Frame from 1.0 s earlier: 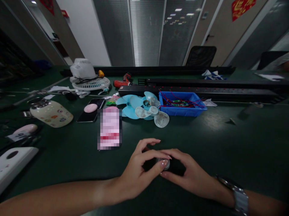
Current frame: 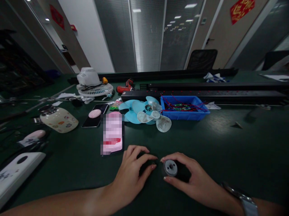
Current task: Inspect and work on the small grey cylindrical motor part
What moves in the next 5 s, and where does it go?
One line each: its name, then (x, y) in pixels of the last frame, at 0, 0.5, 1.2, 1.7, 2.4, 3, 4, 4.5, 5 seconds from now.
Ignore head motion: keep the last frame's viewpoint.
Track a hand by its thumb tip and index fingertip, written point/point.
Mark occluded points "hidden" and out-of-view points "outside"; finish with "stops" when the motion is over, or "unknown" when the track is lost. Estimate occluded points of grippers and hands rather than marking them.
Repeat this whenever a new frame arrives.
left hand: (152, 165)/(158, 159) (156, 157)/(157, 154) (170, 169)/(170, 165) (170, 172)/(175, 161) (171, 171)/(170, 167) (152, 163)/(149, 162) (167, 169)/(165, 163) (169, 170)/(172, 164) (166, 163)/(160, 160)
right hand: (165, 178)/(162, 162) (163, 181)/(158, 161) (162, 181)/(159, 167) (164, 181)/(160, 168) (165, 183)/(161, 167) (165, 183)/(158, 163) (165, 182)/(160, 165) (165, 182)/(163, 171) (165, 183)/(160, 164)

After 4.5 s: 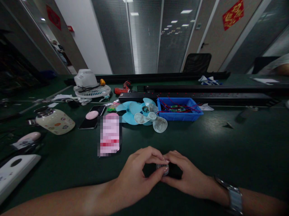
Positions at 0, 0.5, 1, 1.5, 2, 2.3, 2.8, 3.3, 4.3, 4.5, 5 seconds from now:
small grey cylindrical motor: (163, 169) (164, 169) (163, 168) (163, 168) (163, 169) (161, 168) (161, 167) (165, 161) (164, 165) stops
left hand: (165, 168)/(167, 163) (161, 162)/(156, 159) (145, 160)/(152, 156) (159, 161)/(159, 157) (164, 167)/(166, 163) (162, 169)/(164, 162) (152, 157)/(147, 155) (148, 160)/(153, 157) (164, 164)/(167, 161) (168, 164)/(161, 156) (145, 160)/(147, 161)
right hand: (161, 180)/(159, 170) (161, 181)/(156, 163) (162, 180)/(155, 162) (159, 181)/(157, 165) (159, 183)/(157, 166) (159, 182)/(159, 170) (159, 183)/(155, 163) (162, 171)/(160, 156) (161, 176)/(158, 163) (161, 176)/(156, 160) (161, 178)/(157, 160)

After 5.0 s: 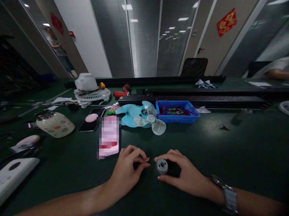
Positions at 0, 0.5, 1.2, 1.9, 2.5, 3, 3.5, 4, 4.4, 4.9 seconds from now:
left hand: (144, 163)/(146, 163) (161, 162)/(157, 163) (165, 168)/(167, 160) (150, 155)/(148, 152) (161, 159)/(158, 156) (164, 166)/(163, 163) (164, 169)/(167, 157) (164, 167)/(160, 164) (166, 169)/(168, 158) (163, 171)/(173, 161)
right hand: (160, 180)/(155, 162) (160, 179)/(156, 163) (159, 178)/(158, 164) (160, 179)/(156, 162) (159, 178)/(158, 164) (160, 179)/(157, 163) (161, 178)/(159, 164) (160, 178)/(157, 163) (160, 178)/(160, 167) (160, 177)/(158, 164)

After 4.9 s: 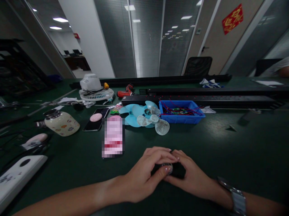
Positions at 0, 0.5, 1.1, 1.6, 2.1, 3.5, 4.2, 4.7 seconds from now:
left hand: (168, 171)/(178, 162) (167, 168)/(164, 164) (168, 170)/(177, 162) (166, 168)/(166, 164) (151, 156)/(154, 154) (169, 170)/(176, 159) (160, 156)/(158, 153) (151, 158)/(157, 153)

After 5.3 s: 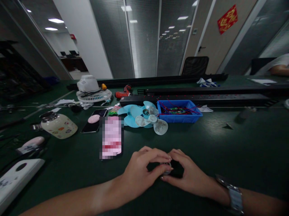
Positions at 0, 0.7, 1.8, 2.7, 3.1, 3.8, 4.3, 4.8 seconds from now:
left hand: (169, 167)/(173, 161) (167, 167)/(167, 164) (168, 167)/(163, 163) (149, 154)/(151, 151) (161, 160)/(159, 153) (165, 165)/(168, 160) (164, 162)/(167, 157) (167, 164)/(169, 151)
right hand: (163, 178)/(163, 165) (163, 177)/(161, 162) (163, 179)/(162, 164) (164, 177)/(160, 156) (163, 174)/(161, 160) (164, 174)/(161, 160) (164, 174)/(161, 159) (163, 175)/(162, 163)

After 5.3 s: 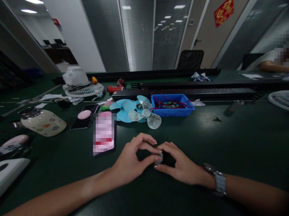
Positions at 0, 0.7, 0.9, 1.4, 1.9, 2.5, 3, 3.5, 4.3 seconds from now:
left hand: (158, 156)/(158, 152) (146, 147)/(144, 142) (140, 150)/(145, 146) (159, 160)/(161, 156) (158, 160)/(163, 154) (160, 170)/(156, 148) (156, 165)/(155, 150) (157, 164)/(158, 151) (160, 169)/(161, 153)
right hand: (155, 167)/(154, 156) (156, 172)/(155, 157) (156, 171)/(154, 156) (155, 170)/(157, 157) (155, 170)/(156, 156) (161, 162)/(151, 158) (163, 150)/(162, 148) (165, 147)/(167, 145) (159, 161)/(159, 159)

